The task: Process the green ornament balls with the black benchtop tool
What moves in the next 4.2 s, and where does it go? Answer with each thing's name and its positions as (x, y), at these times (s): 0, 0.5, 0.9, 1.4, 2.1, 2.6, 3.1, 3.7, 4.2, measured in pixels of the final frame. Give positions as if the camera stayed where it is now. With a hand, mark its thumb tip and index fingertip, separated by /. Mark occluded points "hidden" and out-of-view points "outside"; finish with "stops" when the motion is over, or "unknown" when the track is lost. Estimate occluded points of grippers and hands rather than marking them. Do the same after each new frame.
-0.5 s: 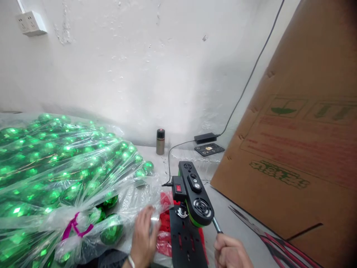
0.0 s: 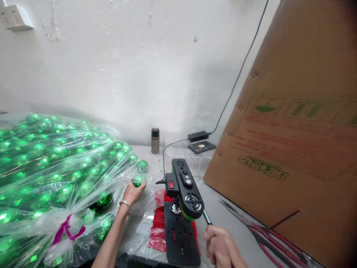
green faceted ornament ball: (138, 182) (159, 225) (176, 232) (181, 231) stops
black-handled press lever: hidden (232, 250) (233, 258) (235, 259) (235, 261) (231, 267) (229, 267) stops
left hand: (145, 180)/(135, 176) (158, 222)/(155, 212) (178, 243)/(171, 215) (183, 241)/(176, 217) (187, 246)/(175, 217) stops

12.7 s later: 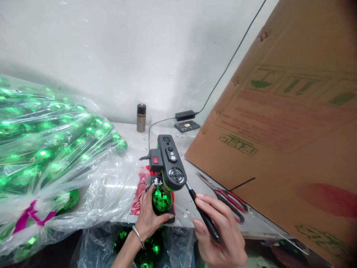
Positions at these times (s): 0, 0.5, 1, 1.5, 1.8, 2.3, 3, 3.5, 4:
black-handled press lever: (205, 216) (207, 218) (204, 222) (202, 222) stops
left hand: (168, 214)/(153, 185) (169, 209)/(161, 186) stops
right hand: (195, 215)/(193, 200) (194, 214)/(189, 198) (197, 208)/(190, 223) (196, 208)/(188, 225) (197, 209)/(188, 225) (196, 210)/(187, 225) (199, 210)/(188, 227) (196, 211)/(186, 224) (195, 210)/(186, 223)

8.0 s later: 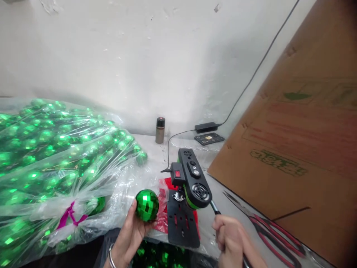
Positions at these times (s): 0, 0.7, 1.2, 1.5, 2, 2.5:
green faceted ornament ball: (147, 205) (164, 212) (176, 216) (180, 217) (183, 219) (184, 218)
black-handled press lever: hidden (235, 247) (238, 245) (241, 241) (236, 248) (233, 253)
left hand: (136, 198)/(148, 201) (166, 209)/(162, 203) (180, 227)/(169, 203) (183, 228)/(175, 202) (187, 230)/(178, 202) (187, 229)/(179, 202)

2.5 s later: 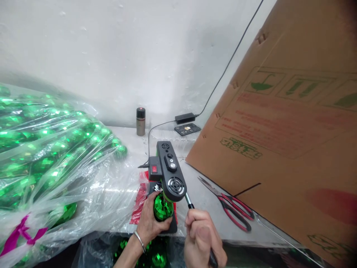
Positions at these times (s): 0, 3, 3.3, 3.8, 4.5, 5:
green faceted ornament ball: hidden hidden (115, 207) (153, 205) (163, 208) (164, 210)
black-handled press lever: (203, 238) (202, 230) (207, 230) (208, 230) (208, 233) (205, 238)
right hand: (199, 223)/(188, 240) (197, 210)/(191, 232) (201, 207)/(193, 234) (200, 206)/(194, 234) (199, 213)/(192, 236) (201, 221)/(190, 242)

